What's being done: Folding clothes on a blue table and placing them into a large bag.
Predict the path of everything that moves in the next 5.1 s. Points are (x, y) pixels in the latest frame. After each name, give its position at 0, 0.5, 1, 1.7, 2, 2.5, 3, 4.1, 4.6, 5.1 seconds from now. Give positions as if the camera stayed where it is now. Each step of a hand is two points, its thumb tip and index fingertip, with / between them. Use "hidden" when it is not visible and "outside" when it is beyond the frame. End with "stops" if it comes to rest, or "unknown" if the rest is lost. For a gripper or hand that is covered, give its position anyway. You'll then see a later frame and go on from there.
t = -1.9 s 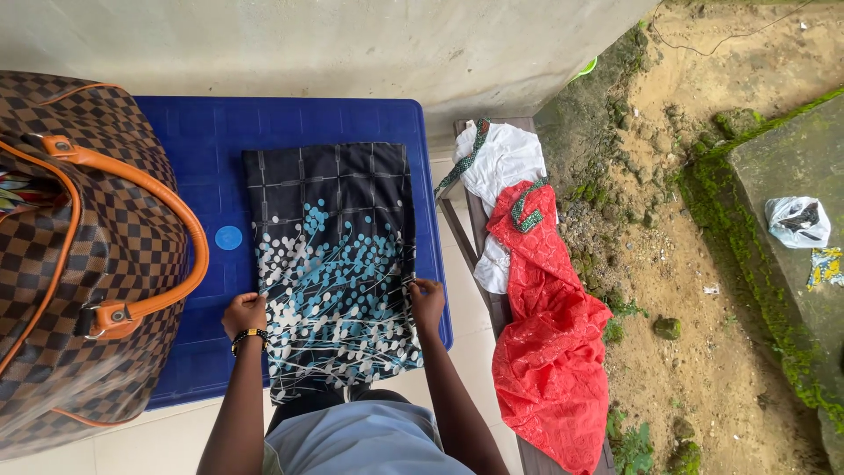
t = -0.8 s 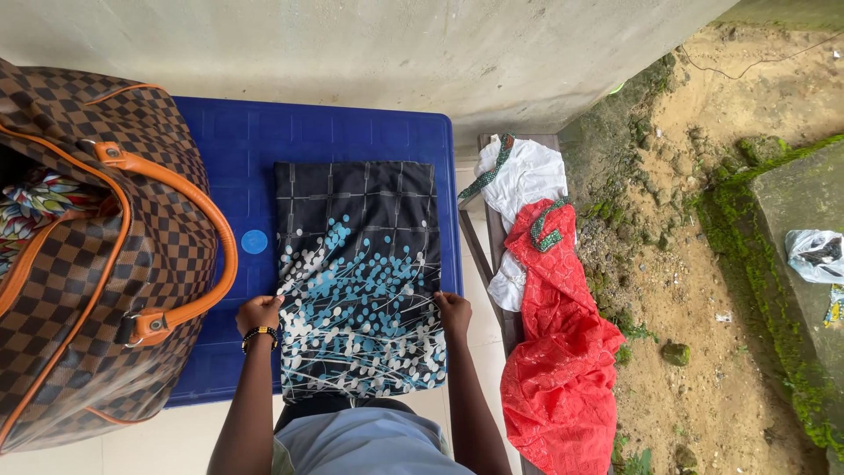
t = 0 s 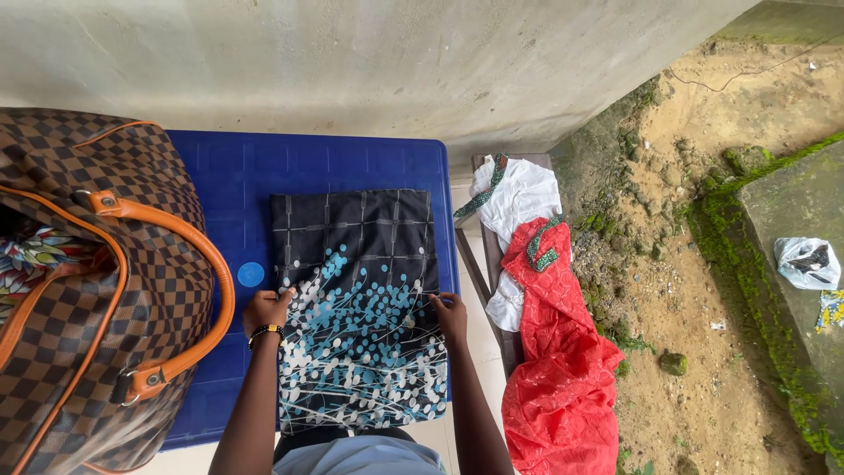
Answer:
dark cloth with blue and white floral print: (357, 306) (358, 301) (360, 307) (360, 309) (361, 308) (356, 307) (354, 302) (348, 289) (349, 286) (349, 281)
left hand: (294, 290)/(275, 297) (291, 278)/(282, 285) (284, 272)/(279, 280) (290, 251)/(283, 261) (283, 247)/(276, 250) (276, 223)/(269, 218) (283, 196)/(278, 191) (279, 183)/(276, 178) (276, 182)/(272, 175) (276, 175)/(278, 173)
right hand: (432, 295)/(440, 296) (431, 282)/(435, 294) (433, 277)/(436, 291) (426, 260)/(420, 265) (432, 254)/(423, 255) (423, 236)/(415, 241) (417, 222)/(417, 233) (407, 182)/(411, 179) (409, 181)/(414, 172) (407, 177)/(410, 172)

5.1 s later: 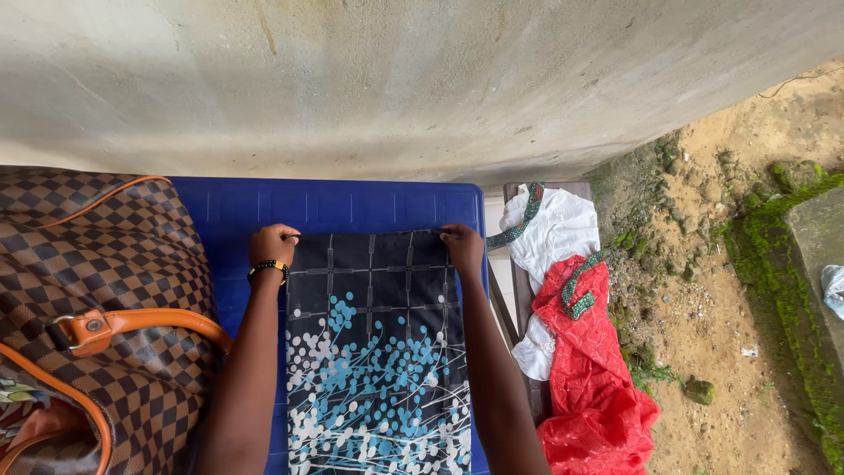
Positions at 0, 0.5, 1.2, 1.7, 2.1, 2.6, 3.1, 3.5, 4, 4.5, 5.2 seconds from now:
dark cloth with blue and white floral print: (376, 352) (377, 327) stops
left hand: (294, 237)/(296, 234) (298, 204)/(299, 199) (348, 235)/(330, 201) (359, 274)/(344, 241) (323, 279)/(308, 250) (344, 337)/(326, 305) (324, 358)/(304, 327) (345, 407)/(330, 374) (338, 429)/(318, 396) (365, 460)/(347, 424) (343, 470)/(315, 438)
right hand: (441, 235)/(445, 227) (450, 207)/(451, 201) (385, 236)/(411, 201) (363, 273)/(388, 235) (406, 277)/(434, 248) (373, 331)/(399, 295) (407, 348)/(440, 314) (378, 408)/(402, 364) (410, 419)/(441, 378) (399, 455)/(422, 405) (435, 455)/(460, 412)

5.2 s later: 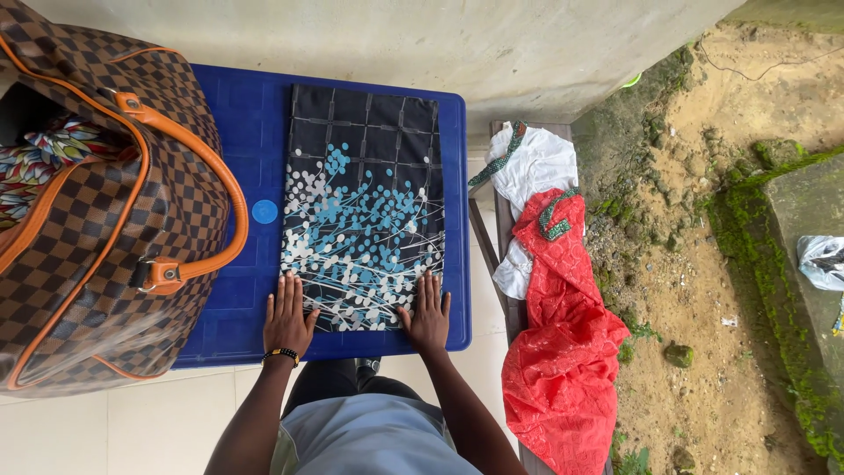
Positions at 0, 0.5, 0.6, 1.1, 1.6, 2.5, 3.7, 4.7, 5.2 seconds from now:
left hand: (318, 306)/(297, 276) (314, 305)/(296, 275) (314, 305)/(296, 274) (317, 304)/(299, 273) (287, 294)/(269, 290) (288, 300)/(287, 294) (302, 258)/(296, 261) (324, 320)/(349, 297) (385, 353)/(392, 313)
right hand: (397, 304)/(423, 274) (399, 302)/(422, 274) (399, 302)/(423, 274) (401, 302)/(424, 273) (434, 297)/(445, 291) (439, 300)/(441, 290) (435, 270)/(440, 265) (438, 317)/(449, 310) (417, 312)/(431, 309)

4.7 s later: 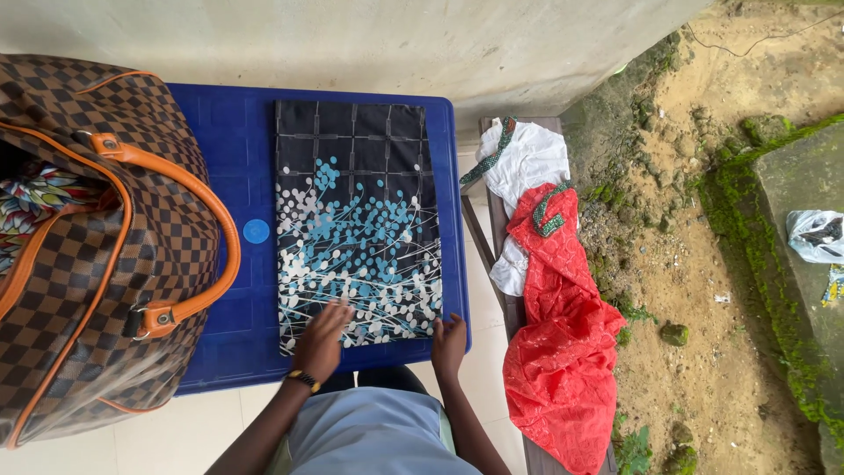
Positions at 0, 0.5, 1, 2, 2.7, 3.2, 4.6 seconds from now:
dark cloth with blue and white floral print: (356, 226) (358, 229) (355, 228) (354, 230) (343, 231) (330, 231) (321, 237)
left hand: (327, 333)/(351, 308) (390, 362)/(395, 321) (366, 307)/(370, 301) (375, 309)/(371, 316) (373, 337)/(361, 340) (355, 341)/(347, 354) (296, 340)/(295, 346)
right hand: (442, 322)/(453, 314) (420, 318)/(434, 314) (394, 311)/(394, 278) (421, 169)/(420, 165) (403, 126)/(398, 122) (370, 105)/(367, 106) (291, 109)/(294, 94)

